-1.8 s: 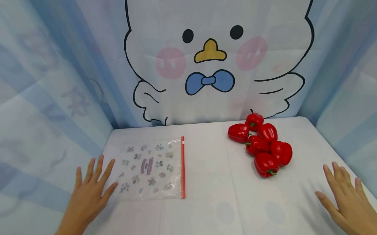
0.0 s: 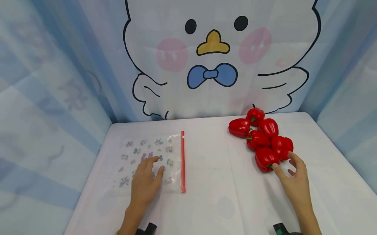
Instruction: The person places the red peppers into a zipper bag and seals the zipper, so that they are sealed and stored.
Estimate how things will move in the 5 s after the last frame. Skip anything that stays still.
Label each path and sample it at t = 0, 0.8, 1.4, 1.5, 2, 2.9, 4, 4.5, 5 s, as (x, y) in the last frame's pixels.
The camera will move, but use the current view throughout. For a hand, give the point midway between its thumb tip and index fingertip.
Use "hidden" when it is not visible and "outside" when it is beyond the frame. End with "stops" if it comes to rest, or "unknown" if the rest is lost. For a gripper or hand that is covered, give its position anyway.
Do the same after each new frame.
red bell pepper: (267, 159) (267, 159) (267, 158) (267, 158) (267, 158) (253, 159) (207, 148) (190, 149) (188, 152)
left hand: (162, 163) (179, 161) (185, 160) (185, 160) (184, 160) (183, 160) (177, 157) (175, 153) (177, 150)
right hand: (283, 158) (271, 159) (269, 160) (269, 160) (269, 160) (256, 160) (213, 146) (196, 147) (192, 151)

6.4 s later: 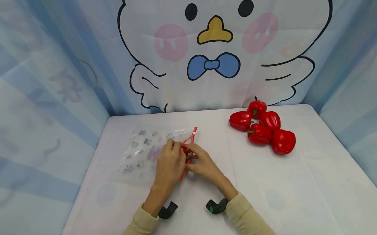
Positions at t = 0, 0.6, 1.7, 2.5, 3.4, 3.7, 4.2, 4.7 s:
red bell pepper: (184, 150) (185, 148) (180, 141) (180, 139) (177, 142) stops
right hand: (183, 155) (186, 152) (188, 142) (188, 140) (186, 142) (188, 143) (200, 137) (223, 130)

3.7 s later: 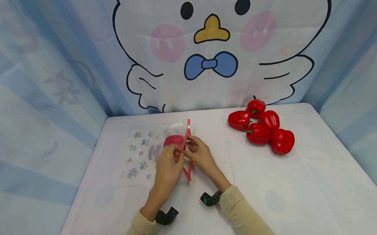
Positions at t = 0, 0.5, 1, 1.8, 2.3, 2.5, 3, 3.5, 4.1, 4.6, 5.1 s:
right hand: (186, 143) (198, 138) (221, 130) (263, 123) (285, 125) (289, 128) (287, 135) (288, 135) (288, 138) (288, 139) (293, 137)

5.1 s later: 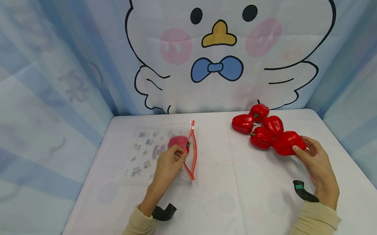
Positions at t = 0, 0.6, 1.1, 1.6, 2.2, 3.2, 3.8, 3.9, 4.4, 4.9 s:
red bell pepper: (289, 144) (282, 141) (269, 140) (258, 136) (233, 139) (199, 153) (194, 155) (193, 156) (190, 158) (189, 159)
right hand: (296, 141) (288, 138) (275, 137) (263, 133) (240, 137) (206, 151) (199, 153) (197, 155) (193, 157) (190, 156)

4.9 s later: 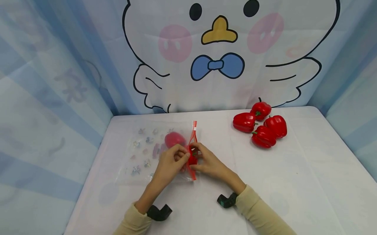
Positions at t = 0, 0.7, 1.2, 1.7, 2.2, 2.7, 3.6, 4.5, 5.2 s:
red bell pepper: (190, 159) (186, 161) (185, 162) (182, 164) (180, 166) stops
right hand: (191, 156) (192, 158) (191, 160) (189, 161) (200, 153) (217, 142) (271, 119) (290, 122) (285, 126)

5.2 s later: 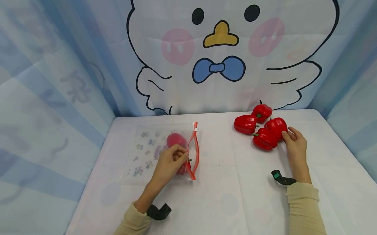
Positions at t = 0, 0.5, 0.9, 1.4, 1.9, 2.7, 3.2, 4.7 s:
red bell pepper: (276, 129) (277, 129) (279, 128) (282, 128) (283, 122) (256, 119) (241, 123) (206, 146)
right hand: (286, 128) (285, 129) (287, 128) (290, 126) (292, 120) (266, 116) (250, 120) (211, 142)

